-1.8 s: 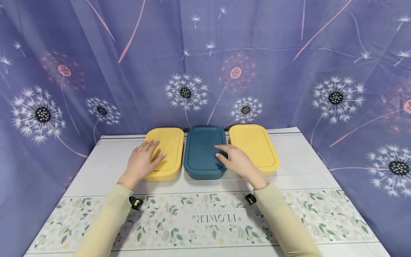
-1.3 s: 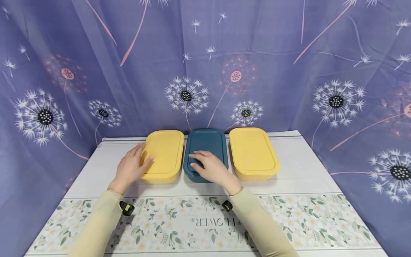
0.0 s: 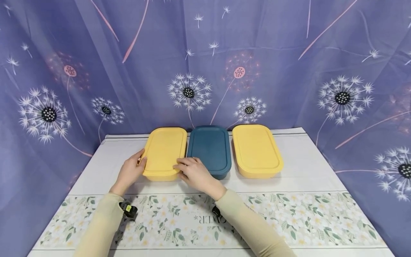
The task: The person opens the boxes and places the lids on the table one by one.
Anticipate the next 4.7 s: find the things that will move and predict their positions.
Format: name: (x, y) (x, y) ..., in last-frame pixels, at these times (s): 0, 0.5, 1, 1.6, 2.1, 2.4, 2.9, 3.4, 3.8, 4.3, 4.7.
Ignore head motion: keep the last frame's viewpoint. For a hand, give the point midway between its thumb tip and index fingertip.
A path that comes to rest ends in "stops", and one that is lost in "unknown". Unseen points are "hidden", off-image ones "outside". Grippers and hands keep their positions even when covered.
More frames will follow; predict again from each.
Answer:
yellow box lid: (165, 151) (164, 152) (158, 156) (155, 158) (152, 160) (149, 160) (148, 161) (148, 161) (147, 161) (144, 164) (143, 164)
yellow box base: (164, 165) (162, 166) (157, 170) (155, 172) (153, 173) (151, 173) (150, 174) (151, 174) (151, 174) (147, 177) (146, 177)
left hand: (146, 153) (145, 154) (139, 159) (136, 162) (134, 166) (132, 169) (132, 170) (125, 155) (125, 154) (120, 162) (119, 163)
right hand: (177, 172) (177, 173) (172, 177) (171, 178) (172, 175) (173, 171) (173, 171) (170, 177) (170, 176) (170, 171) (170, 169)

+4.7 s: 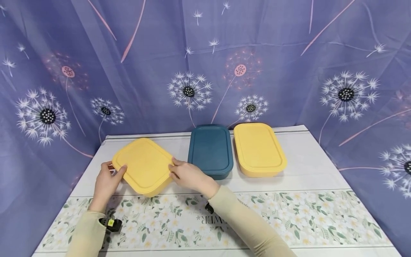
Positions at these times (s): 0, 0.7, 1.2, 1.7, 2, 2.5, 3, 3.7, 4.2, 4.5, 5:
yellow box base: (147, 178) (148, 178) (146, 178) (142, 179) stops
left hand: (120, 164) (118, 155) (117, 157) (110, 164) (109, 168) (109, 176) (110, 178) (110, 178) (110, 178) (110, 179) (109, 172)
right hand: (171, 170) (175, 167) (174, 167) (174, 163) (174, 159) (175, 157) (174, 156) (175, 167) (169, 174) stops

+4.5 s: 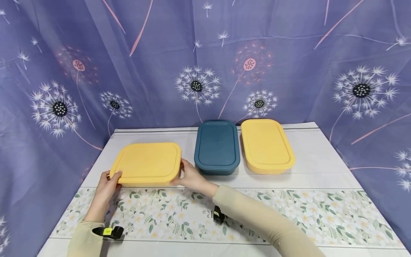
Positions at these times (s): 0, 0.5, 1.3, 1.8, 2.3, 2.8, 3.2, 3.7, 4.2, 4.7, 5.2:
left hand: (118, 172) (118, 165) (169, 173) (169, 176) (169, 174) (169, 174) (169, 174) (169, 173) (169, 173) (170, 171) (171, 170)

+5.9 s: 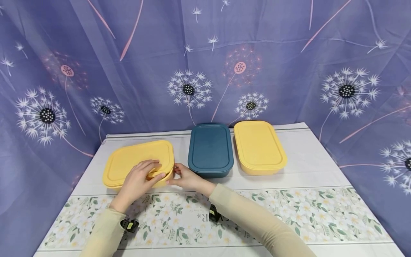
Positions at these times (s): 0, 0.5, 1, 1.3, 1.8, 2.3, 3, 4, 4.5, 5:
left hand: (165, 171) (166, 168) (166, 166) (167, 165) (160, 168) (153, 170) (152, 168) (153, 165) (147, 171) (146, 172)

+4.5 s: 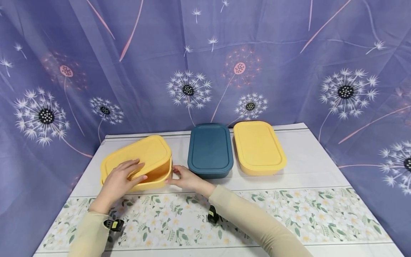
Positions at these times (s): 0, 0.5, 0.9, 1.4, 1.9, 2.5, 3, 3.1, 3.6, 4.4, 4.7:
left hand: (147, 171) (146, 172) (145, 172) (143, 175) (144, 175) (142, 174) (114, 164) (111, 164) (106, 170) (110, 165) (110, 163)
right hand: (169, 173) (170, 173) (170, 173) (169, 173) (169, 173) (174, 167) (173, 159) (171, 159) (168, 160) (169, 155) (169, 151)

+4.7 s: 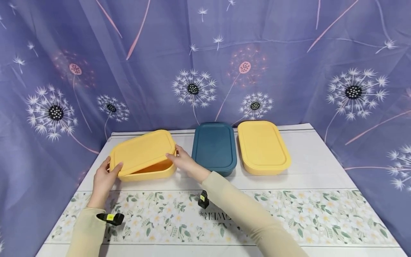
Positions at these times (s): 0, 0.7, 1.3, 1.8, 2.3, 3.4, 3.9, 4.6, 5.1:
yellow box lid: (143, 152) (143, 148) (140, 150) (138, 155) (137, 154) (136, 159) (135, 161) (138, 162) (139, 160)
left hand: (116, 159) (117, 156) (114, 157) (110, 162) (102, 162) (107, 167) (104, 170) (108, 170) (107, 169)
right hand: (173, 149) (173, 145) (172, 144) (171, 149) (169, 140) (170, 147) stops

